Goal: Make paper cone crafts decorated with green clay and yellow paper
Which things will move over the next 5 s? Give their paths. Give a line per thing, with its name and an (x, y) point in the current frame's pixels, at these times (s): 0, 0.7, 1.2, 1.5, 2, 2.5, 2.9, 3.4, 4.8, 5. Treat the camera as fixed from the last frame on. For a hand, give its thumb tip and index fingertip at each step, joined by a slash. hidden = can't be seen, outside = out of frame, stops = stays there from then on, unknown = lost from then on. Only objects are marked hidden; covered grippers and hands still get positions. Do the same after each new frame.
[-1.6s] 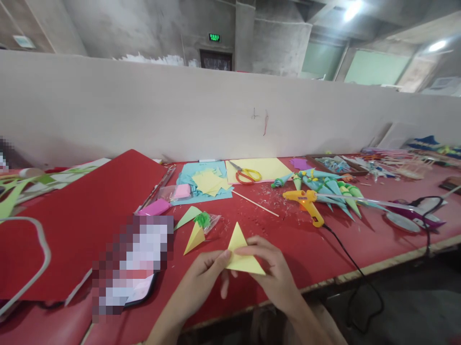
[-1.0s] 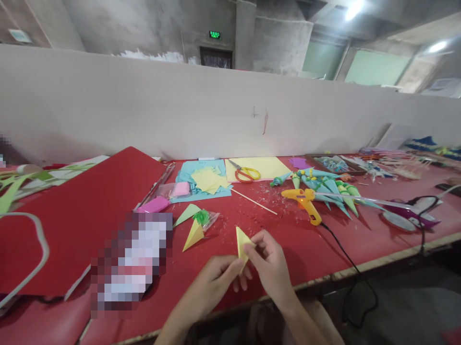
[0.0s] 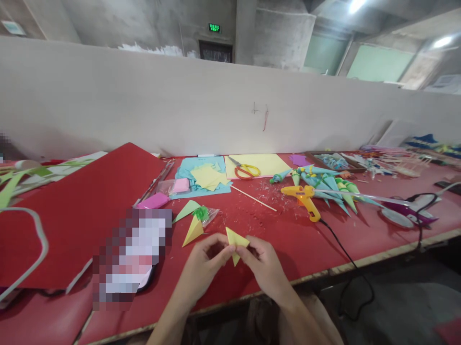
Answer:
folded yellow paper triangle: (236, 241) (236, 243) (231, 242) (233, 236) (222, 254) (223, 255) (228, 262) (235, 241) (241, 235) (240, 234)
left hand: (235, 244)/(232, 251) (232, 239)/(228, 248) (215, 236)/(213, 245) (217, 235)/(217, 244) (230, 244)/(222, 263) (224, 241)/(215, 264) (231, 246)/(222, 264) (224, 237)/(224, 256) (191, 234)/(191, 228) (191, 234)/(192, 233)
right hand: (236, 246)/(240, 260) (233, 248)/(236, 270) (233, 250)/(231, 270) (243, 239)/(243, 260) (232, 256)/(232, 279) (230, 255)/(232, 280) (230, 254)/(233, 278) (242, 240)/(242, 259) (249, 232)/(246, 242) (248, 233)/(246, 234)

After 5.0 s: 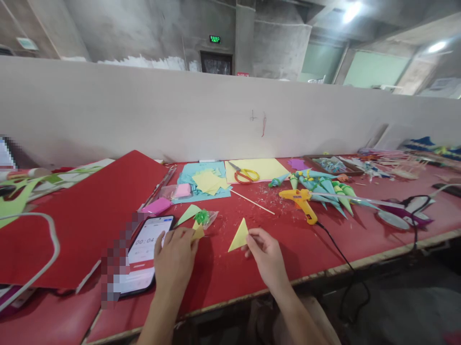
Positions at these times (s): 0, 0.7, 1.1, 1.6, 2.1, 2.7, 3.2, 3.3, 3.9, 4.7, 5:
folded yellow paper triangle: (239, 237) (234, 234) (234, 236) (234, 236) (234, 236) (233, 221) (239, 217) (240, 218) (242, 215) (245, 211) (245, 211)
folded yellow paper triangle: (198, 231) (210, 220) (211, 225) (184, 220) (210, 223) (209, 223) (217, 221) (213, 218) stops
thin wooden stick: (252, 202) (252, 202) (252, 202) (253, 206) (252, 207) (240, 221) (263, 218) (269, 221) (254, 208) (230, 231) (230, 236)
left hand: (193, 237)/(194, 237) (208, 230)/(209, 229) (210, 229)/(212, 232) (175, 234)/(178, 230) (202, 230)/(206, 230) (204, 228)/(207, 230) (209, 228)/(213, 226) (206, 227)/(209, 224) (208, 227)/(209, 226) (201, 225)/(205, 217) (201, 226)/(206, 221)
right hand: (247, 235)/(245, 237) (242, 246)/(236, 248) (250, 226)/(244, 227) (253, 210)/(256, 203) (252, 214)/(250, 223) (235, 224)/(232, 222) (241, 222)/(238, 225) (244, 222)/(242, 231) (249, 218)/(247, 208) (238, 230)/(238, 241) (234, 234)/(234, 242)

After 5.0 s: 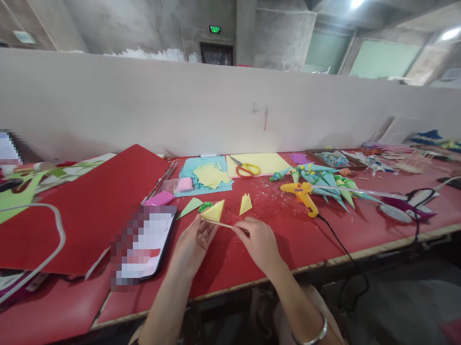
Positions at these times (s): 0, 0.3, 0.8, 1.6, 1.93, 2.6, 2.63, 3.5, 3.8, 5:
folded yellow paper triangle: (214, 212) (215, 254) (215, 254) (225, 222) (229, 217) (230, 220) (229, 224) (217, 215) (221, 215) (229, 221)
thin wooden stick: (230, 227) (229, 226) (241, 210) (239, 235) (241, 220) (259, 213) (257, 215) (230, 227) (235, 227) (249, 230)
left hand: (202, 218)/(207, 213) (203, 216)/(208, 210) (212, 225)/(216, 214) (215, 224)/(215, 213) unknown
right hand: (234, 226)/(234, 233) (233, 226)/(233, 234) (243, 220)/(241, 221) (232, 229)/(225, 226) (240, 220)/(234, 223) (239, 218)/(239, 230) (239, 220)/(239, 232) (232, 226)/(229, 239) (233, 222)/(226, 229) (232, 229)/(229, 233)

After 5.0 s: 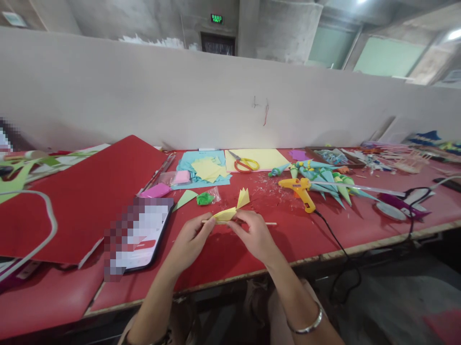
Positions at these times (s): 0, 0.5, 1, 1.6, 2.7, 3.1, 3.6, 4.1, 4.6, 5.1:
folded yellow paper triangle: (225, 215) (225, 220) (221, 227) (222, 224) (218, 228) (228, 225) (221, 227) (226, 230) (220, 228) (218, 225)
thin wooden stick: (245, 223) (244, 225) (248, 228) (246, 229) (250, 232) (249, 235) (250, 230) (248, 237) stops
left hand: (215, 218)/(210, 234) (213, 213)/(208, 237) (211, 212)/(208, 241) (208, 215)/(207, 234) (213, 214)/(203, 235) (215, 221)/(204, 246) (212, 215)/(204, 242) (216, 228)/(215, 238) (211, 219)/(202, 237) (212, 220)/(207, 236)
right hand: (227, 222)/(225, 226) (230, 224)/(220, 223) (223, 227)/(209, 219) (220, 225)/(208, 225) (220, 230)/(214, 229) (223, 230)/(220, 245) (223, 227)/(215, 226) (218, 234)/(225, 251) (216, 229)/(217, 231) (219, 228)/(222, 238)

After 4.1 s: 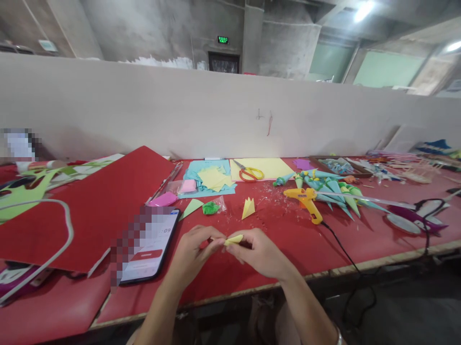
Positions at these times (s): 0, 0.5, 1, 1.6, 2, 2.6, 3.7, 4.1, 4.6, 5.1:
folded yellow paper triangle: (233, 240) (227, 238) (226, 235) (225, 233) (229, 234) (226, 234) (222, 234) (226, 229) (227, 207) (254, 223)
thin wooden stick: (256, 248) (257, 244) (255, 245) (256, 241) (257, 242) (257, 239) (253, 241) (254, 235) (279, 223) (280, 218)
left hand: (223, 238)/(222, 248) (219, 229)/(209, 247) (220, 229)/(214, 246) (192, 225)/(175, 211) (221, 230)/(225, 232) (220, 226)/(208, 250) (216, 225)/(205, 249) (219, 223)/(213, 244) (219, 211)/(217, 219) (252, 204)/(247, 199)
right hand: (225, 244)/(232, 262) (224, 239)/(224, 241) (226, 237)/(229, 248) (230, 235)/(233, 244) (229, 235)/(231, 241) (225, 236)/(226, 239) (224, 237)/(223, 241) (229, 232)/(224, 230) (265, 212)/(261, 197) (269, 211)/(260, 197)

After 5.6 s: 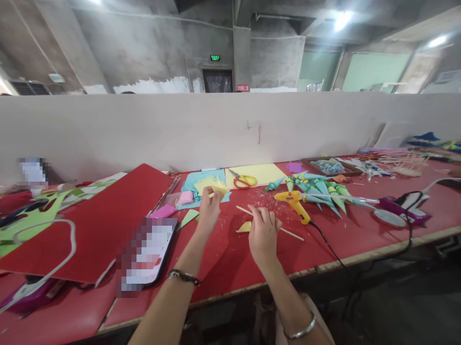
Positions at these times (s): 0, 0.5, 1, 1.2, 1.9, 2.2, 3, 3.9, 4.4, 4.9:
folded yellow paper triangle: (217, 192) (228, 218) (232, 221) (233, 218) (236, 219) (235, 223) (231, 225) (227, 222) (230, 218) (232, 222)
thin wooden stick: (270, 223) (258, 224) (255, 226) (252, 226) (250, 228) (248, 232) (245, 237) (246, 231) (247, 226) (243, 231)
left hand: (219, 190)/(221, 189) (226, 216)/(223, 213) (227, 225)/(229, 224) (226, 226)/(226, 233) (226, 227)/(227, 232) (220, 224)/(219, 229) (223, 228)/(224, 236) (216, 224)/(219, 236) (228, 226)/(232, 236) (231, 231)/(232, 245)
right hand: (256, 218)/(248, 207) (235, 225)/(235, 212) (232, 226)/(233, 231) (233, 225)/(231, 229) (235, 223)/(231, 234) (236, 227)/(228, 229) (228, 232)/(219, 231) (233, 227)/(232, 238) (235, 225)/(233, 234) (234, 229)/(228, 236)

